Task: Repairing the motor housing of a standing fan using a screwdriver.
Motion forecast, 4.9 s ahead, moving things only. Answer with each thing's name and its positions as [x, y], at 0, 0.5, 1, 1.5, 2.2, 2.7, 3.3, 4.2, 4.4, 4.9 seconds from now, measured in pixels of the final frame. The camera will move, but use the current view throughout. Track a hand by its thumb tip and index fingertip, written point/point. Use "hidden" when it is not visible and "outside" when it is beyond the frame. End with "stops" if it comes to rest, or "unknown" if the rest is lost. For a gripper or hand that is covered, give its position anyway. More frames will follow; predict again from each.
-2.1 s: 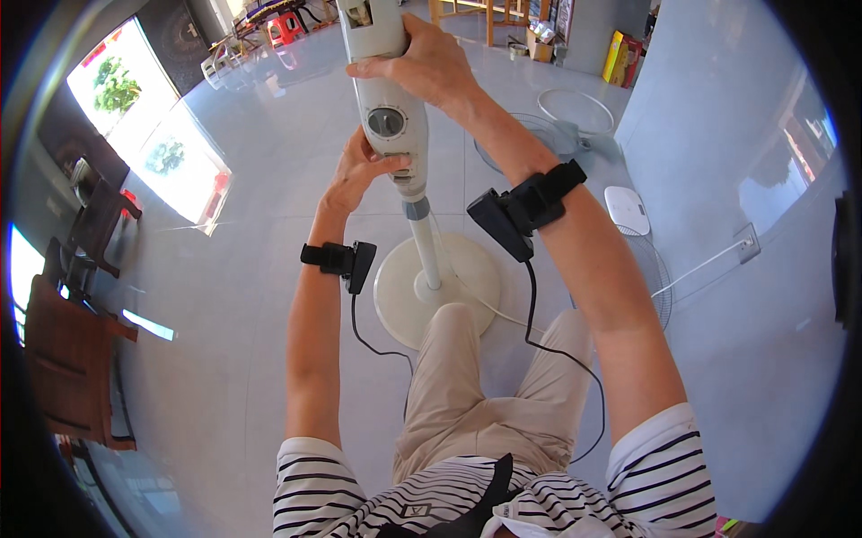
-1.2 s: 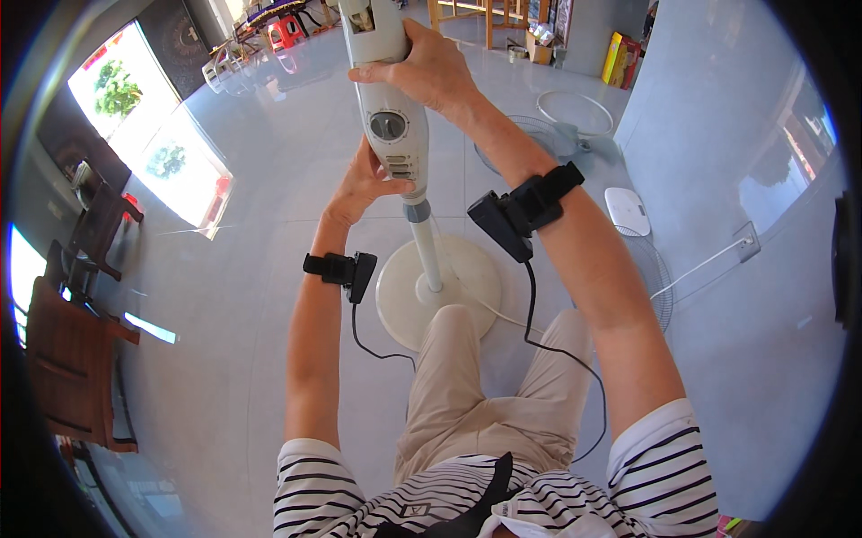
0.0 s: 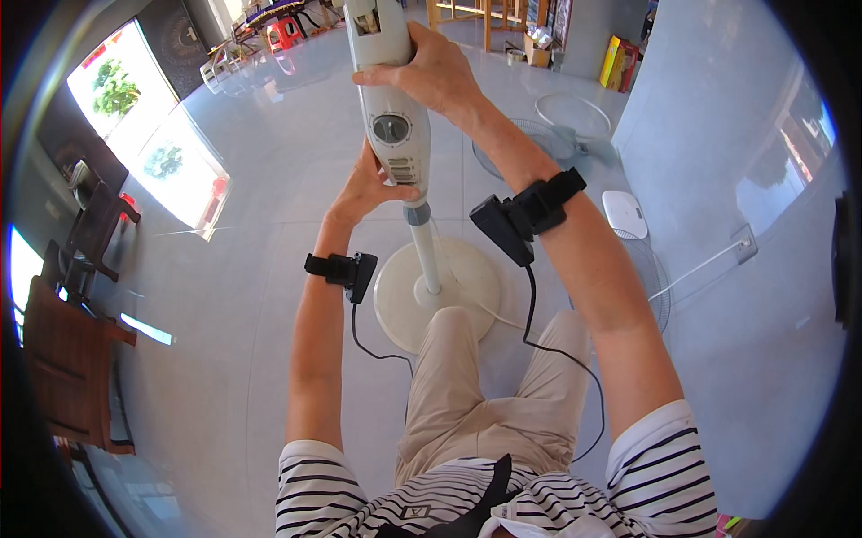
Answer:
blue-handled screwdriver: hidden hidden hidden hidden hidden hidden [560, 10] hidden outside hidden
left hand: [418, 188]/[397, 130] [415, 171]/[398, 131] [417, 177]/[401, 130] [412, 183]/[399, 147] [414, 183]/[402, 144] [411, 181]/[400, 145] [415, 179]/[401, 139] stops
right hand: [355, 87]/[383, 45] [359, 84]/[383, 45] [360, 74]/[390, 41] [360, 95]/[388, 64] [363, 93]/[390, 64] [374, 110]/[396, 68] outside unknown

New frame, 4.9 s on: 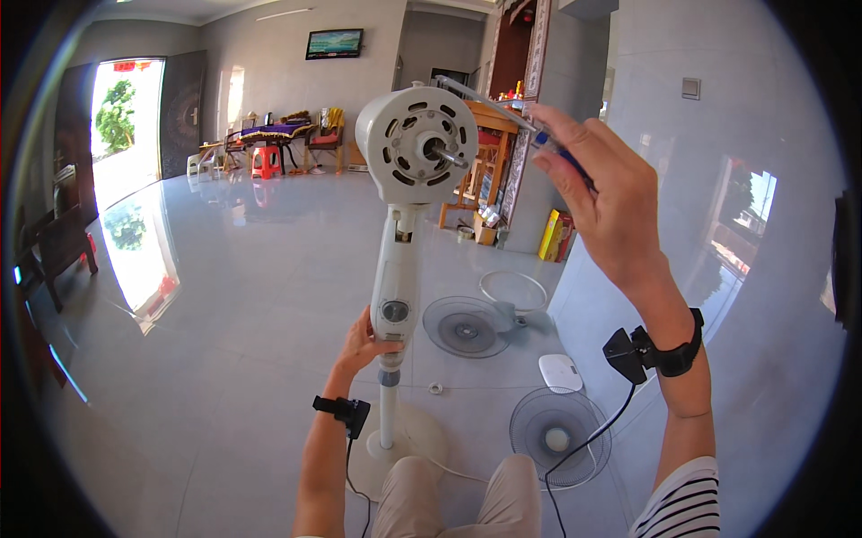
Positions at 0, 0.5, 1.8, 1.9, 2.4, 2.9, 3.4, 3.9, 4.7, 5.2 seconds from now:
white standing fan: [396, 305] [397, 305] [395, 303] [399, 302] [391, 305] [389, 304] [380, 305] [371, 305] stops
blue-handled screwdriver: [536, 133] [524, 166] [541, 137] [564, 136] [581, 170] [588, 201] [585, 216] [513, 212] [523, 204] [459, 248]
left hand: [400, 345]/[389, 310] [401, 346]/[391, 311] [401, 345]/[390, 310] [404, 344]/[392, 309] [399, 345]/[389, 310] [396, 344]/[386, 310] [393, 346]/[384, 314] [385, 347]/[379, 317] stops
right hand: [536, 171]/[534, 130] [540, 184]/[535, 151] [542, 157]/[528, 149] [560, 153]/[543, 144] [573, 170]/[557, 161] [589, 200]/[575, 188] [564, 208]/[555, 201] [491, 221]/[482, 225] [507, 187]/[495, 197] [447, 260]/[443, 271]

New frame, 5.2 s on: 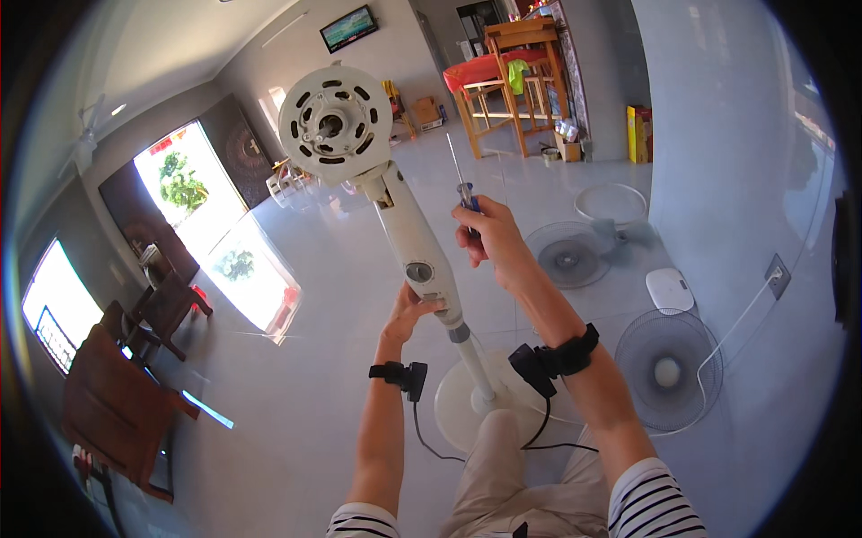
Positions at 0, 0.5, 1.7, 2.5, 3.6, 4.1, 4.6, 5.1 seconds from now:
white standing fan: [422, 268] [412, 285] [409, 266] [420, 264] stops
blue-handled screwdriver: [465, 191] [389, 206] [566, 397] [594, 404] [603, 401] [609, 401] [579, 295] [426, 155]
left hand: [442, 305]/[434, 275] [428, 306]/[418, 280] [432, 306]/[422, 278] [411, 201]/[389, 193] [411, 227]/[410, 196] [408, 229]/[418, 192] [403, 233]/[412, 199] [415, 229]/[425, 193]
right hand: [454, 209]/[458, 220] [375, 227]/[384, 232] [560, 409]/[565, 403] [598, 417]/[603, 410] [606, 414]/[612, 407] [612, 414]/[617, 407] [575, 303]/[576, 284] [445, 162]/[446, 149]

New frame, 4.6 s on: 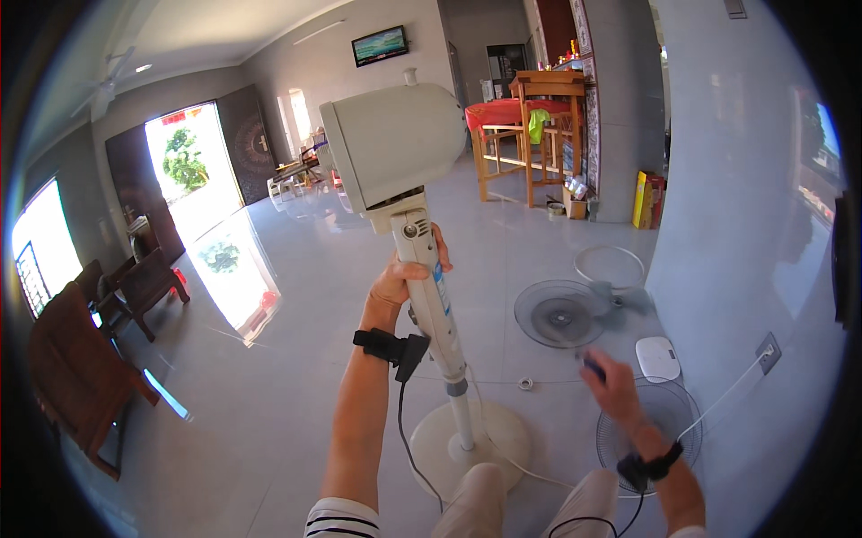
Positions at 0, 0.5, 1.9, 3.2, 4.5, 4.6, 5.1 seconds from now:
blue-handled screwdriver: [589, 363] [478, 199] [473, 185] [447, 197] [450, 195] [448, 196] [454, 209]
left hand: [424, 274]/[437, 238] [437, 272]/[452, 234] [448, 264]/[452, 232] [435, 264]/[441, 229] [417, 249]/[434, 231] [417, 252]/[436, 233] [429, 261]/[438, 226]
right hand: [584, 371]/[587, 352] [498, 211]/[502, 197] [485, 180]/[491, 179] [459, 215]/[469, 201] [452, 236]/[471, 204] [450, 246]/[469, 211] [460, 231]/[474, 208]

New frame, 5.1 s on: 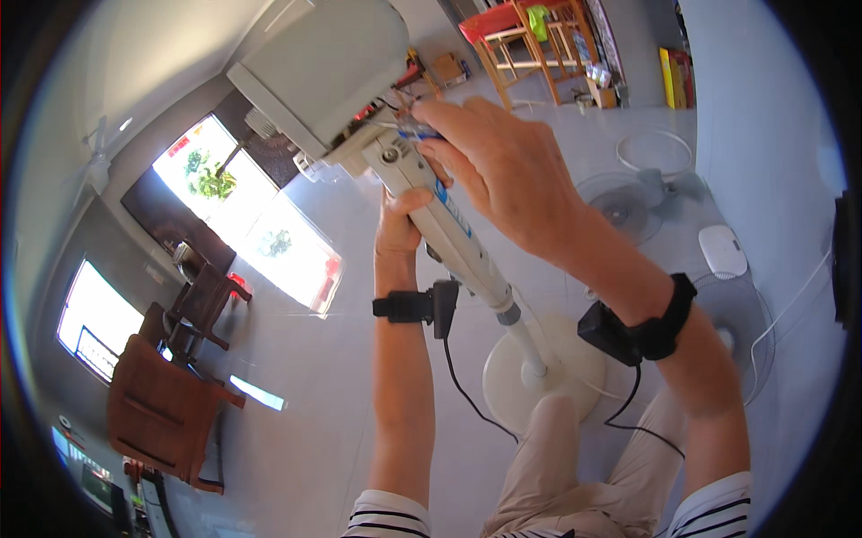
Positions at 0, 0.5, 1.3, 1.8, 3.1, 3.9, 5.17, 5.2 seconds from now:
blue-handled screwdriver: [414, 130] [419, 135] [397, 80] [284, 8] [440, 68] [428, 59] [435, 185] [435, 186]
left hand: [423, 195]/[428, 153] [432, 197]/[433, 157] [438, 194]/[439, 153] [444, 193]/[444, 157] [445, 190]/[445, 152] [441, 189]/[442, 152] [250, 182]/[243, 165] [222, 160]/[213, 146]
right hand: [430, 153]/[436, 121] [441, 156]/[438, 125] [409, 80]/[424, 73] [297, 3]/outside [413, 10]/[406, 54] [373, 24]/[405, 47] [409, 208]/[433, 175] [409, 208]/[433, 176]

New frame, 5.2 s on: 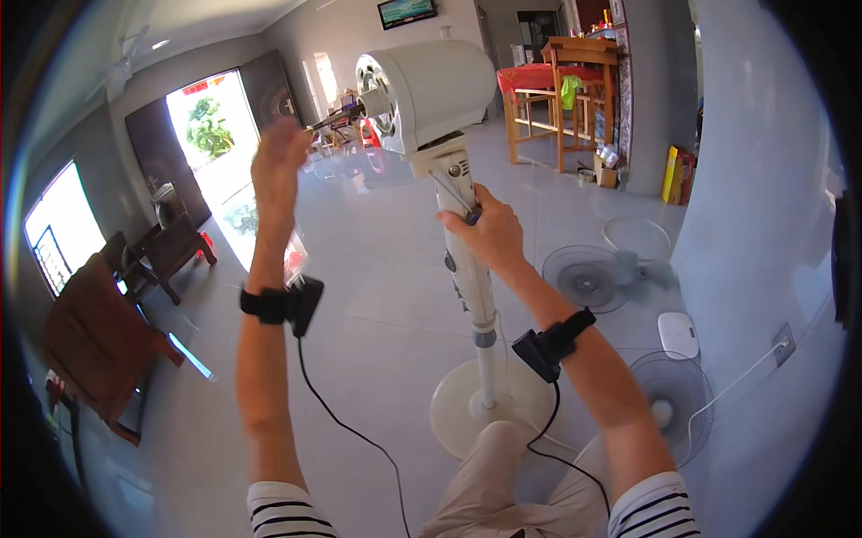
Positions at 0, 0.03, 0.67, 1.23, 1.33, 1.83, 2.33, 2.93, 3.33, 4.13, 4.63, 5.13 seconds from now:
blue-handled screwdriver: [465, 207] [465, 208] [458, 210] [456, 209] [456, 210] [453, 211] [454, 211] [448, 212] [445, 208] [454, 207] [462, 209] [463, 204]
left hand: [315, 144]/[306, 126] [302, 112]/[289, 95] [423, 113]/[384, 55] [420, 107]/[373, 55] [422, 108]/[371, 56] [411, 108]/[363, 58] [407, 106]/[352, 69] [398, 105]/[344, 71] [396, 100]/[350, 61] [401, 108]/[351, 61] [404, 97]/[354, 56] [403, 90]/[357, 51]

